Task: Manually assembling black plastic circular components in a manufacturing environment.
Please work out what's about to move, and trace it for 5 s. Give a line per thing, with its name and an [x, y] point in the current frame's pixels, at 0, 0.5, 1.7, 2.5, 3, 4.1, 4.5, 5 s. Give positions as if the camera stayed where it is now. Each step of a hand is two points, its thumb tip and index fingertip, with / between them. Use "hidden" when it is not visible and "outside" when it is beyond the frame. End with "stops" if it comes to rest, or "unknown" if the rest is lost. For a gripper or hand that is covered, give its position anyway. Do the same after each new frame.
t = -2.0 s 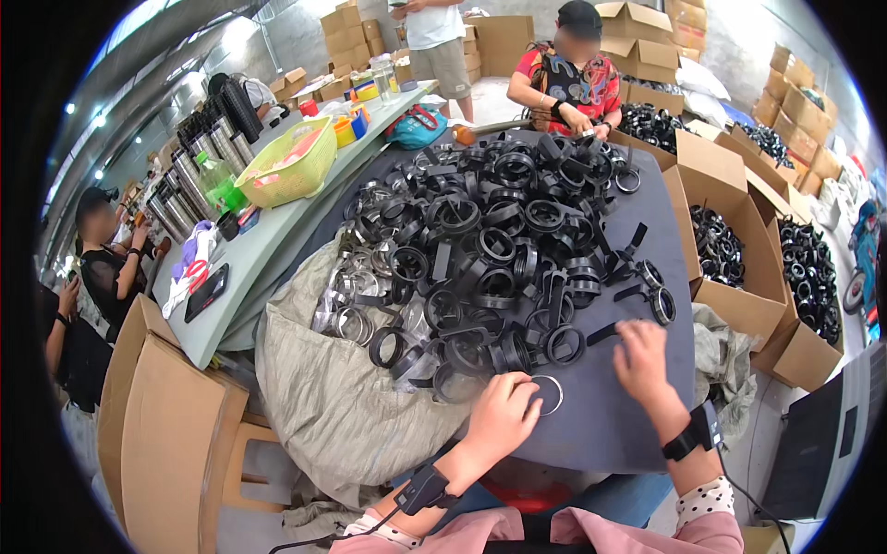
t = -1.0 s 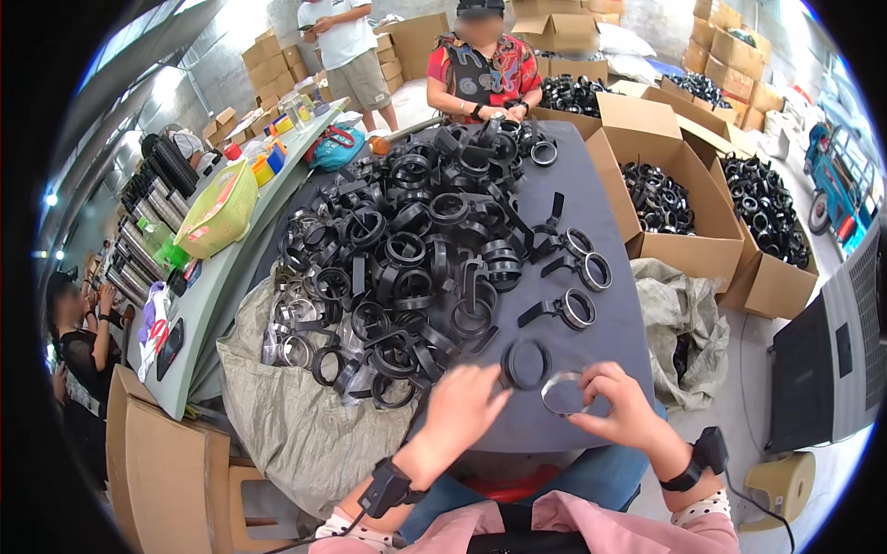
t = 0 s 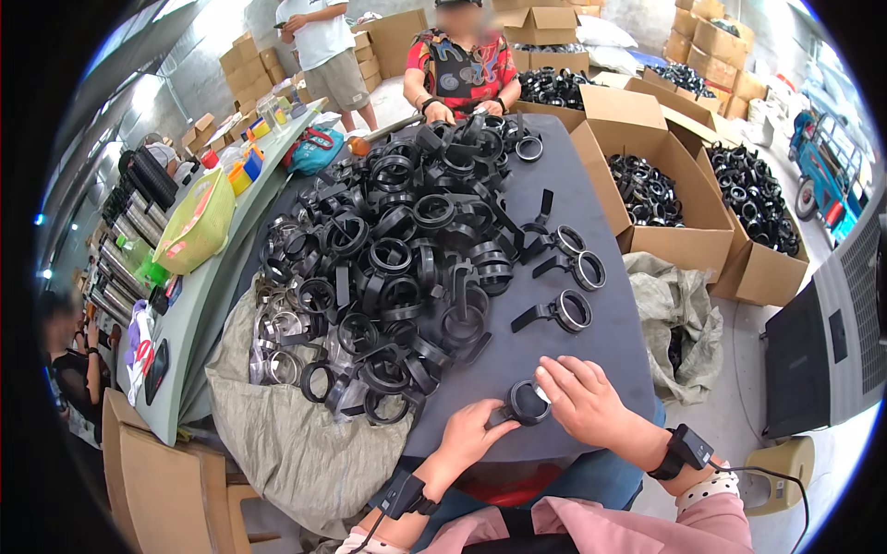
silver metal ring: [545, 395] [523, 404] [519, 406] [578, 360] [586, 343] [573, 330] [577, 319] [577, 319]
black plastic ring with tab: [528, 402] [518, 407] [513, 410] [566, 358] [573, 345] [565, 329] [571, 320] [571, 320]
black plastic ring with tab: hidden hidden hidden hidden hidden [494, 399] [507, 418] [519, 413]
left hand: [518, 426]/[501, 406] [519, 428]/[503, 407] [517, 432]/[506, 411] [512, 395]/[495, 356] [512, 248]/[509, 232] [526, 426]/[509, 424] [497, 411]/[506, 388] [505, 421]/[508, 407]
right hand: [558, 403]/[542, 370] [531, 424]/[516, 380] [517, 433]/[514, 386] [561, 372]/[564, 330] [559, 367]/[560, 325] [553, 339]/[556, 301] [396, 345]/[385, 331] [299, 365]/[295, 360]

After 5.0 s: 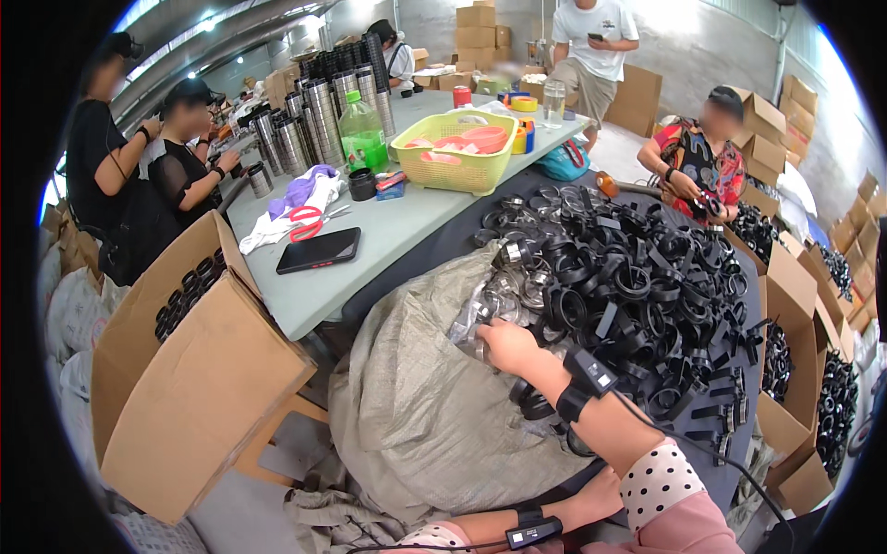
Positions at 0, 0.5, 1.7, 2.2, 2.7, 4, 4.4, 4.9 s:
black plastic ring with tab: [643, 488] [653, 488] [648, 471] [652, 475] [646, 475] [641, 484] [642, 480] [691, 483]
silver metal ring: [482, 330] [589, 345] [678, 499] [668, 479] [655, 476] [647, 485] [647, 482] [695, 485]
left hand: [633, 490]/[640, 480] [628, 478]/[634, 467] [621, 471]/[631, 462] [625, 472]/[632, 467] [627, 474]/[633, 470] [624, 489]/[633, 482] [626, 483]/[638, 469] [729, 374]/[750, 354]
right hand: [489, 344]/[485, 337] [590, 345]/[590, 341] [682, 495]/[689, 478] [651, 496]/[682, 460] [642, 491]/[666, 455] [637, 500]/[660, 461] [635, 495]/[662, 457] [680, 491]/[703, 459]

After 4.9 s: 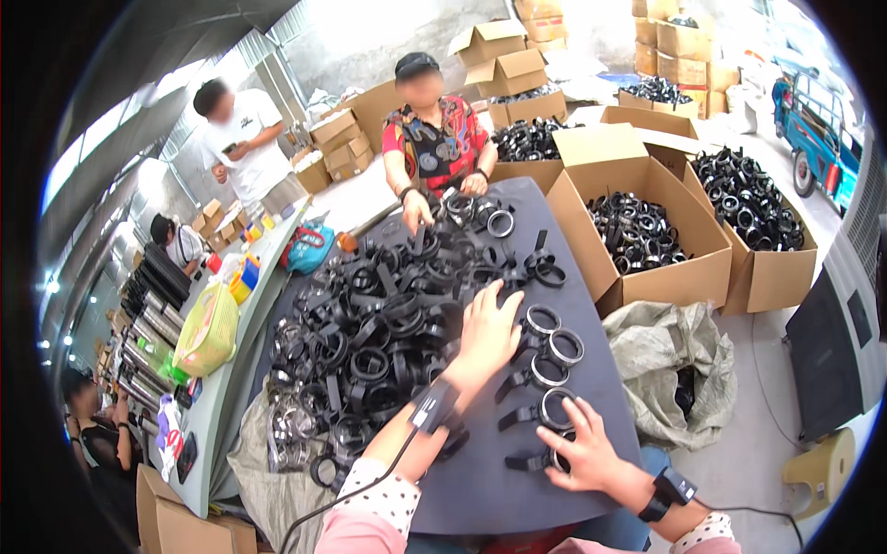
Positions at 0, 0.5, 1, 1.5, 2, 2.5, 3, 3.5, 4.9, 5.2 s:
silver metal ring: [559, 409] [559, 409] [559, 409] [564, 369] [556, 317] hidden hidden hidden hidden hidden
black plastic ring with tab: [553, 410] [553, 410] [553, 410] [557, 368] [550, 318] hidden hidden hidden hidden hidden
black plastic ring with tab: [552, 460] [553, 463] [552, 453] [556, 412] [545, 349] [540, 353] [548, 294] [521, 270] hidden hidden
silver metal ring: [560, 458] [558, 463] [559, 453] [564, 411] [552, 350] [547, 353] hidden hidden hidden hidden
black tabbed ring with metal rim: [542, 320] [542, 320] [542, 320] [531, 306] [521, 280] [520, 282] hidden hidden hidden hidden
black tabbed ring with metal rim: [564, 346] [564, 346] [564, 346] [558, 320] [554, 278] [551, 280] [553, 247] [536, 227] hidden hidden
black tabbed ring with metal rim: [549, 368] [549, 368] [549, 368] [550, 337] [547, 296] hidden hidden hidden hidden hidden
black plastic ring with tab: [545, 269] [539, 264] [523, 267] [438, 268] hidden hidden hidden hidden hidden hidden
left hand: [516, 329]/[519, 294] [516, 294]/[542, 266] [510, 276]/[520, 267] [434, 294]/[431, 270] [416, 354]/[415, 328] [416, 386]/[409, 343] [411, 395]/[400, 355] [465, 507]/[459, 490] [503, 509]/[494, 498] [496, 504]/[490, 495]
right hand: [551, 470]/[540, 434] [550, 476]/[537, 434] [546, 468]/[539, 425] [554, 424]/[554, 378] [541, 362]/[547, 320] [538, 370]/[542, 324] [542, 313]/[559, 283] [526, 283]/[533, 259] [496, 239]/[493, 232] [479, 235]/[475, 227]

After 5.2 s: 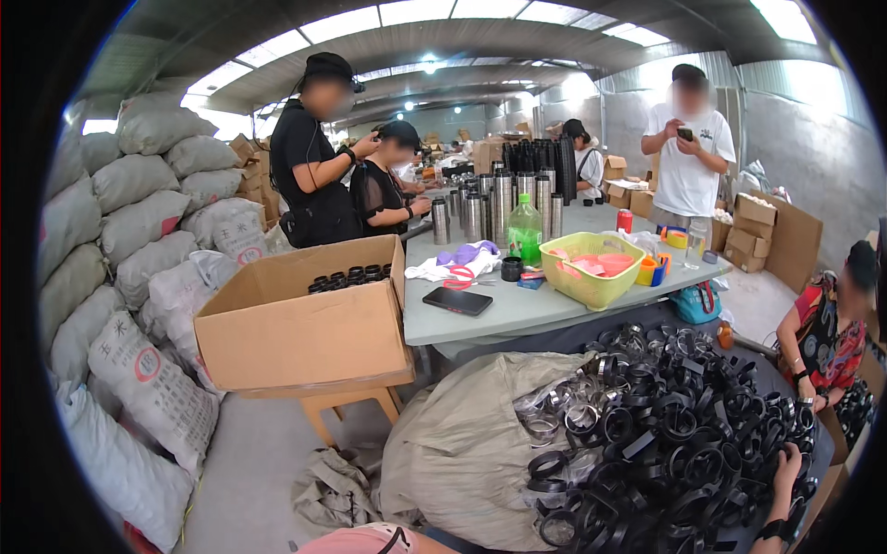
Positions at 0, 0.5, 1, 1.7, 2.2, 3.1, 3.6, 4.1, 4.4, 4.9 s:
black plastic ring with tab: hidden hidden hidden [725, 496] [692, 503] outside outside outside hidden hidden
right hand: [782, 455]/[787, 445] [781, 463]/[782, 460] [755, 501]/[757, 511] [728, 500]/[736, 485] [712, 512]/[711, 494] outside outside outside unknown

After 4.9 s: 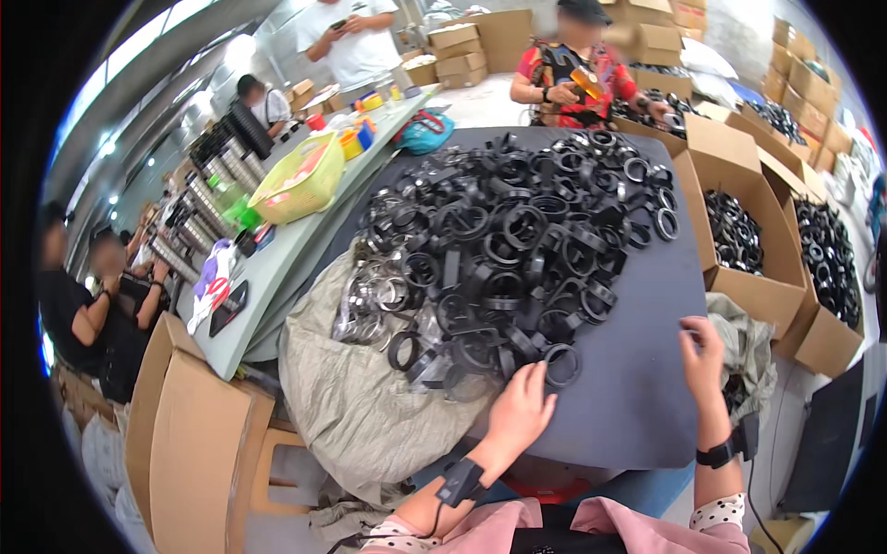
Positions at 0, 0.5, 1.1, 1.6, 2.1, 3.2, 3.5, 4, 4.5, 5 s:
black plastic ring with tab: [560, 364] [569, 362] [583, 367] [762, 361] hidden hidden hidden hidden hidden hidden
black plastic ring with tab: [405, 350] [405, 350] [405, 350] [405, 350] [410, 349] [365, 402] [381, 390] [535, 342] [565, 360] [589, 401]
silver metal ring: hidden hidden hidden hidden hidden [420, 278] [404, 275] [554, 320] [578, 347] [644, 372]
left hand: [553, 396]/[547, 367] [546, 396]/[550, 379] [551, 410]/[556, 396] [451, 401]/[441, 390] [420, 376]/[401, 360] [382, 384]/[381, 372] [393, 368]/[398, 357] [512, 361]/[484, 327] [584, 413]/[567, 406] [582, 408]/[568, 397]
right hand: [686, 339]/[687, 327] [592, 351]/[600, 345] [594, 347]/[594, 346] [775, 356]/[772, 364] [755, 325]/[761, 318] [433, 289]/[435, 286] [419, 291]/[420, 296] [553, 354]/[546, 345] [609, 365]/[602, 356] [642, 373]/[652, 372]

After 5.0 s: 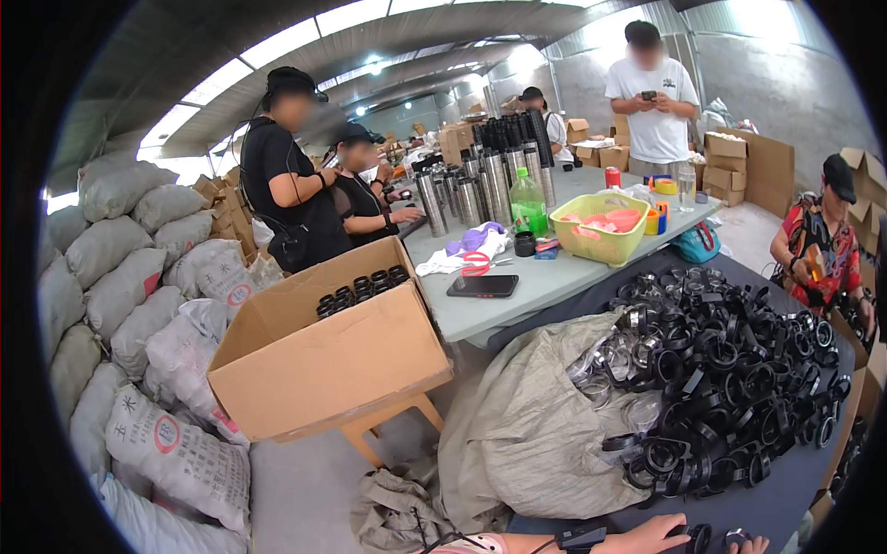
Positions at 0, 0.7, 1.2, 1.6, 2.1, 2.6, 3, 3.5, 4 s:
silver metal ring: [737, 540] [728, 529] [735, 531] [776, 488] [777, 475] [780, 482] [777, 496] outside outside
left hand: [685, 542]/[681, 529] [681, 530]/[678, 524] [680, 526]/[672, 522] [676, 535]/[673, 528] [671, 532]/[667, 526] [670, 531]/[666, 525] [669, 532]/[665, 526] [671, 521]/[668, 522] [669, 520]/[668, 521]
right hand: [737, 540]/[740, 544] [708, 539]/[727, 515] [722, 536]/[753, 513] [753, 508]/[805, 468] [746, 494]/[818, 454] [740, 503]/[831, 463] [744, 513]/[812, 481] outside/[728, 541] outside/[726, 542]

